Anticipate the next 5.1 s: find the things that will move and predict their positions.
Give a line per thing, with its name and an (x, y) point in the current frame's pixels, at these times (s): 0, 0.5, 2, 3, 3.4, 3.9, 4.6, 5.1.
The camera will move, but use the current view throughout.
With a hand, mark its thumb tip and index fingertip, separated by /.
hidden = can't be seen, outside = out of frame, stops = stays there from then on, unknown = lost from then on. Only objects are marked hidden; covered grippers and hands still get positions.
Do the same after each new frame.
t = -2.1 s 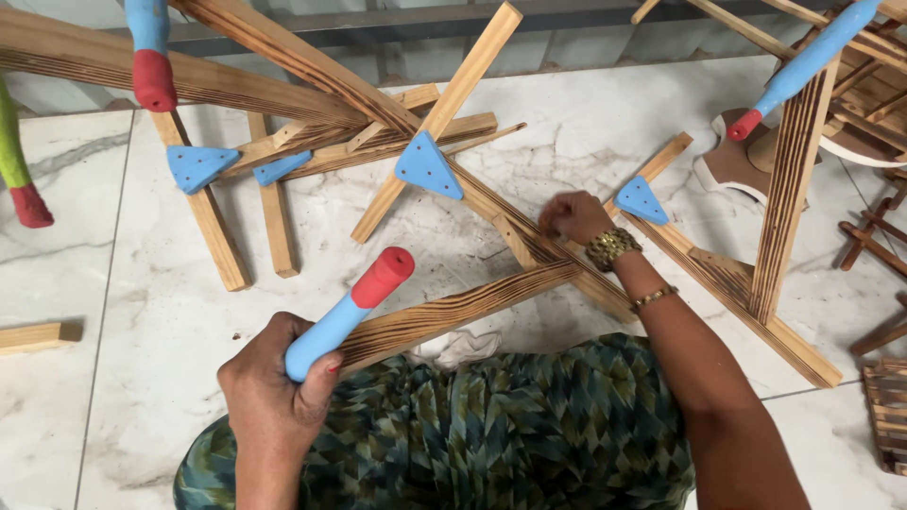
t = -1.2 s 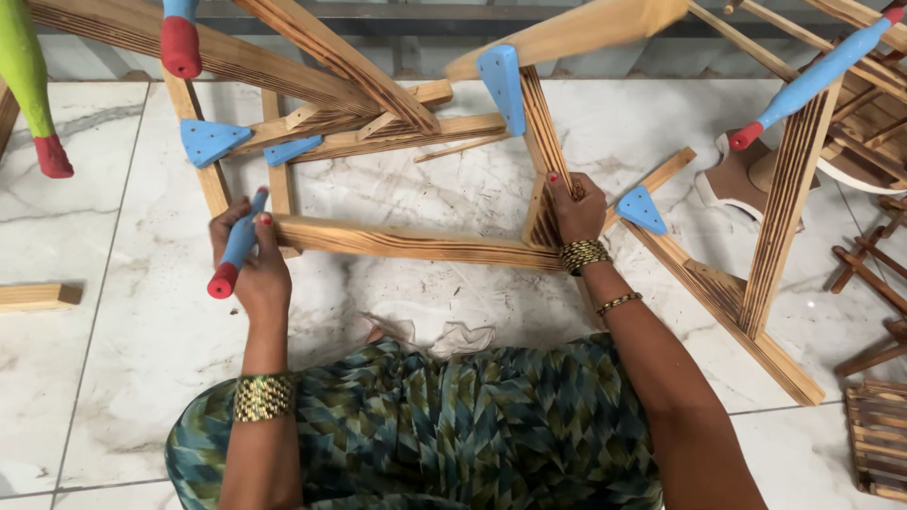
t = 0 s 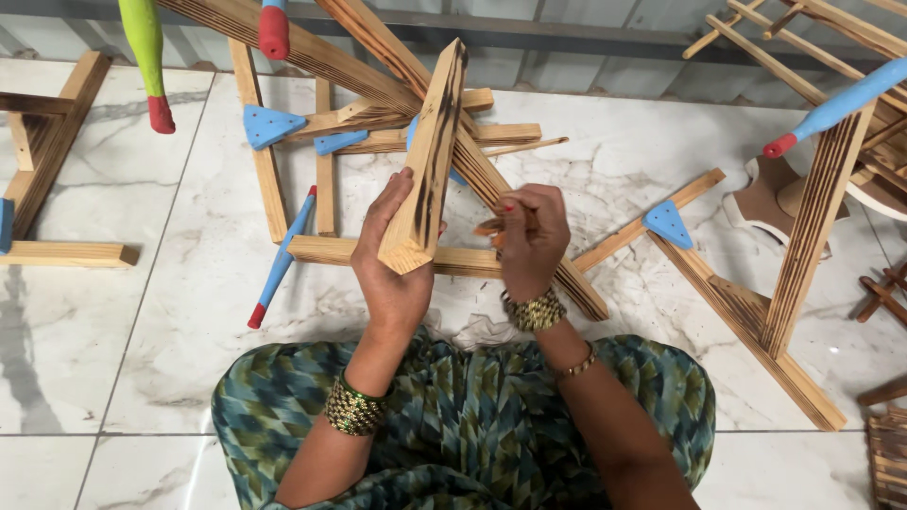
wooden walker frame with blue handle: (485, 181) (465, 190) (487, 196) (461, 199) (459, 210) (479, 193) (507, 209) (530, 244)
small orange-brown rag: (493, 228) (451, 120) (423, 248) (451, 151) (460, 189) (477, 213) (532, 266) (480, 192)
left hand: (439, 223)/(408, 177) (428, 260)/(400, 228) (425, 242)/(398, 194) (454, 261)/(408, 209) (451, 265)/(396, 201) (458, 230)/(415, 171) (471, 206)/(426, 152) (465, 223)/(414, 168)
right hand: (509, 199)/(506, 197) (459, 113)/(445, 104) (389, 316)/(378, 296) (458, 153)/(451, 144) (474, 200)/(469, 196) (497, 222)/(493, 215) (539, 278)/(543, 278) (480, 208)/(480, 193)

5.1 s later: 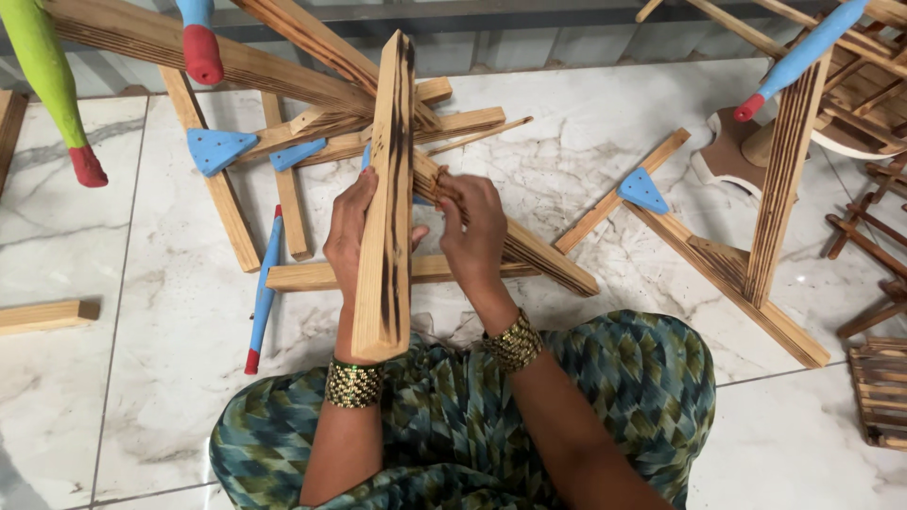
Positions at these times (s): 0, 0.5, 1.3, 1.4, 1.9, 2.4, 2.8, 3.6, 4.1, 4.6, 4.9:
wooden walker frame with blue handle: (503, 234) (470, 230) (433, 225) (426, 222) (413, 247) (455, 238) (470, 238) (452, 232) (470, 244) (425, 254) (456, 242)
small orange-brown rag: (445, 186) (539, 245) (445, 224) (434, 241) (407, 212) (422, 91) (400, 277) (417, 203) (427, 164) (416, 239) (398, 297)
left hand: (434, 222)/(371, 173) (421, 252)/(361, 214) (363, 235)/(344, 207) (332, 233)/(333, 196) (372, 221)/(391, 189) (367, 219)/(393, 180) (378, 220)/(404, 183) (353, 233)/(397, 187) (373, 224)/(399, 190) (368, 233)/(397, 198) (368, 235)/(394, 200)
right hand: (447, 202)/(446, 187) (546, 246)/(545, 243) (452, 229)/(447, 222) (446, 240)/(441, 231) (425, 235)/(403, 218) (431, 92)/(418, 84) (430, 296)/(401, 293) (406, 297)/(392, 304) (432, 151)/(423, 156) (443, 236)/(415, 234) (416, 280)/(408, 277)

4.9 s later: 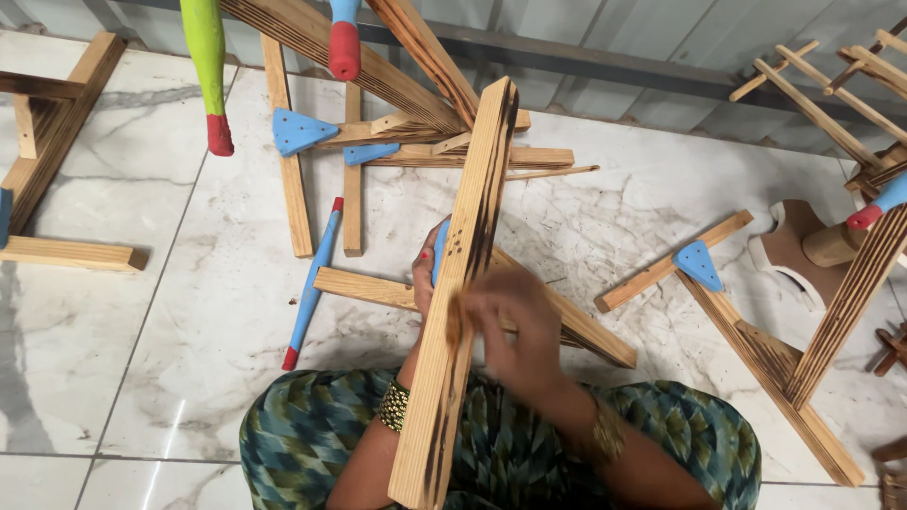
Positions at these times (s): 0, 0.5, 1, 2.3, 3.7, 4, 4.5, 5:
wooden walker frame with blue handle: (507, 272) (490, 287) (526, 293) (520, 297) (569, 278) (547, 286) (568, 295) (556, 294)
small orange-brown rag: (456, 317) (472, 227) (492, 83) hidden hidden hidden hidden (581, 292)
left hand: (424, 247)/(456, 217) (433, 243)/(469, 216) (432, 252)/(466, 221) (460, 302)/(450, 214) (534, 302)/(561, 221) (479, 309)/(503, 244) (465, 311)/(468, 246) (462, 306)/(463, 248)
right hand: (477, 304)/(471, 300) (499, 231)/(488, 211) (511, 73)/(506, 77) (529, 302)/(532, 309) (574, 287)/(585, 271) (529, 299)/(552, 266) (501, 285)/(501, 280) (581, 295)/(577, 286)

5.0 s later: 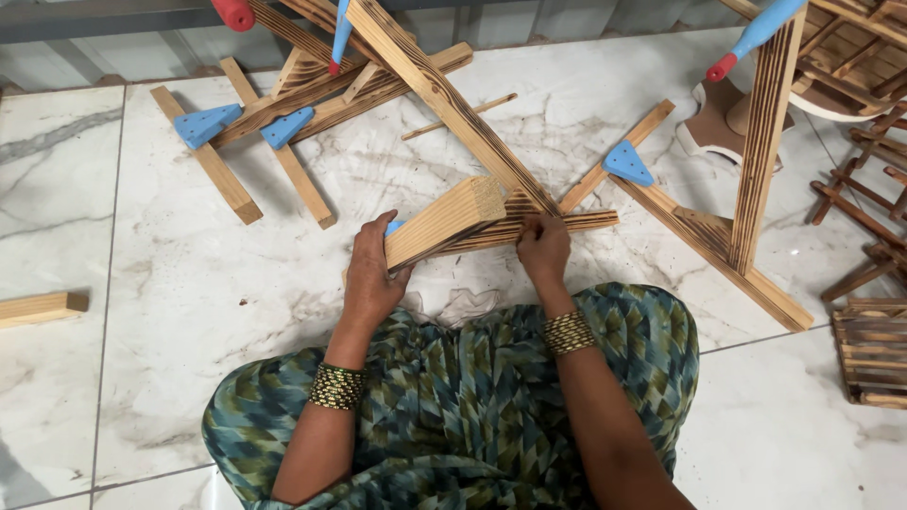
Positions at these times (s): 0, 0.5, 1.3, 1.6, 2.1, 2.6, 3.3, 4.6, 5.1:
small orange-brown rag: (530, 227) (443, 253) hidden hidden (522, 202) (540, 206) (527, 208) hidden (416, 266)
left hand: (410, 269)/(393, 212) (411, 266)/(394, 211) (414, 263)/(397, 207) (414, 263)/(397, 209) (413, 267)/(397, 213) (415, 267)/(398, 212) (415, 267)/(398, 212) (412, 265)/(395, 209) (375, 246)/(393, 214)
right hand: (531, 229)/(526, 221) (425, 223)/(436, 200) (454, 232)/(451, 232) (455, 242)/(452, 236) (528, 201)/(526, 196) (539, 205)/(538, 199) (527, 216)/(529, 208) (490, 242)/(489, 238) (418, 266)/(423, 264)

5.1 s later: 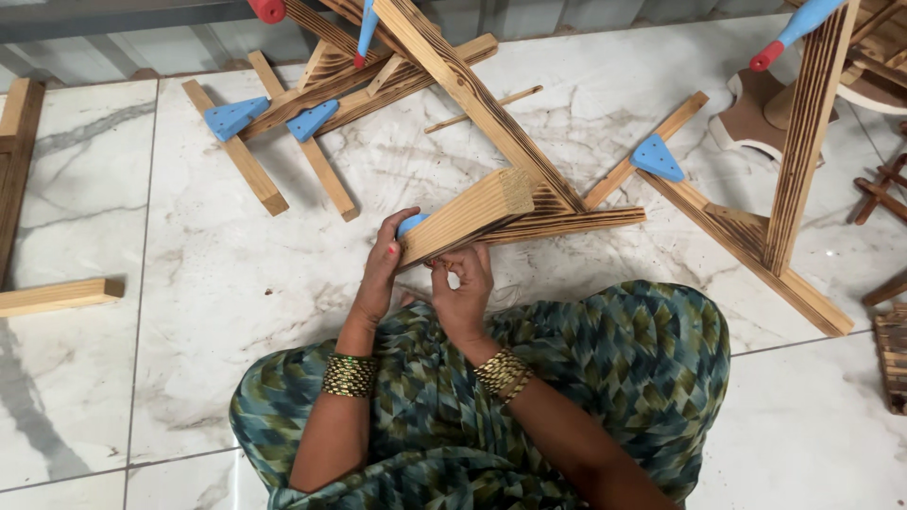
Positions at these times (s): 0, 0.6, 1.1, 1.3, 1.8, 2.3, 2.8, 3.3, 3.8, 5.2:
wooden walker frame with blue handle: (519, 228) (519, 227) (514, 226) (519, 227) (459, 232) (512, 229) (501, 229) (503, 231) (519, 225) (522, 230)
small orange-brown rag: (437, 262) (439, 253) (441, 258) (442, 260) (472, 170) (491, 180) (511, 189) (495, 172) hidden (550, 197)
left hand: (397, 241)/(415, 210) (394, 241)/(412, 212) (383, 237)/(411, 210) (387, 237)/(415, 213) (356, 228)/(414, 210) (331, 224)/(405, 205) (488, 224)/(455, 157) (476, 204)/(464, 168) (430, 185)/(448, 195) (429, 202)/(439, 205)
right hand: (438, 262)/(443, 260) (440, 259)/(438, 263) (419, 274)/(416, 270) (461, 272)/(451, 268) (465, 209)/(459, 179) (391, 277)/(381, 257) (539, 217)/(526, 201) (518, 177)/(511, 164) (442, 260)/(439, 258) (548, 210)/(552, 202)

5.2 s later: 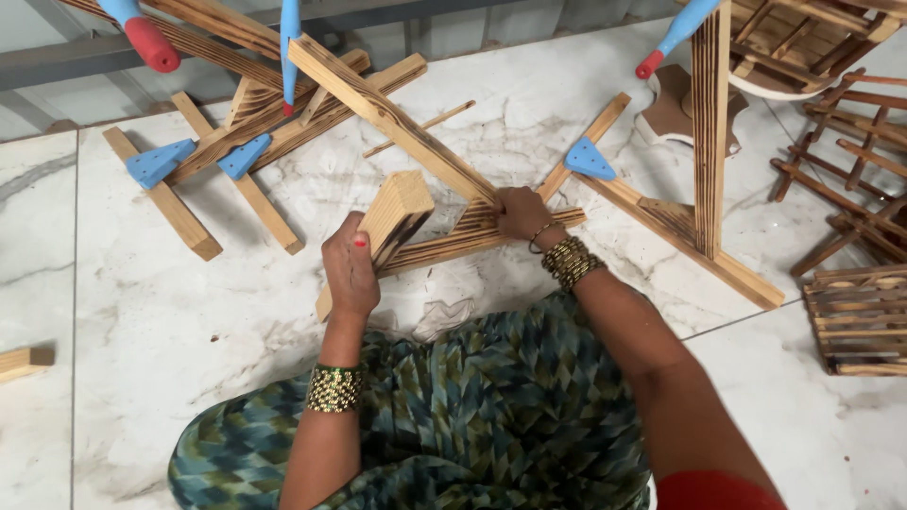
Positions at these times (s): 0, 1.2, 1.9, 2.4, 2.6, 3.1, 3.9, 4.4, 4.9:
wooden walker frame with blue handle: (461, 245) (461, 243) (458, 245) (459, 249) (467, 269) (468, 269) (473, 280) (485, 277) (487, 278)
small orange-brown rag: (497, 207) (476, 197) (475, 215) (457, 228) (473, 178) (465, 198) (464, 169) (463, 147) (458, 176)
left hand: (361, 229)/(378, 230) (350, 242)/(369, 240) (352, 241)/(367, 241) (361, 262)/(378, 257) (394, 338)/(404, 311) (416, 308)/(417, 311) (454, 354)/(435, 341) (451, 371)/(437, 349) (448, 379)/(432, 352)
right hand: (497, 220)/(499, 211) (474, 204)/(481, 201) (476, 219)/(485, 218) (466, 229)/(468, 229) (476, 180)/(480, 179) (474, 211)/(466, 208) (402, 156)/(407, 155) (477, 140)/(466, 137) (469, 139)/(451, 161)

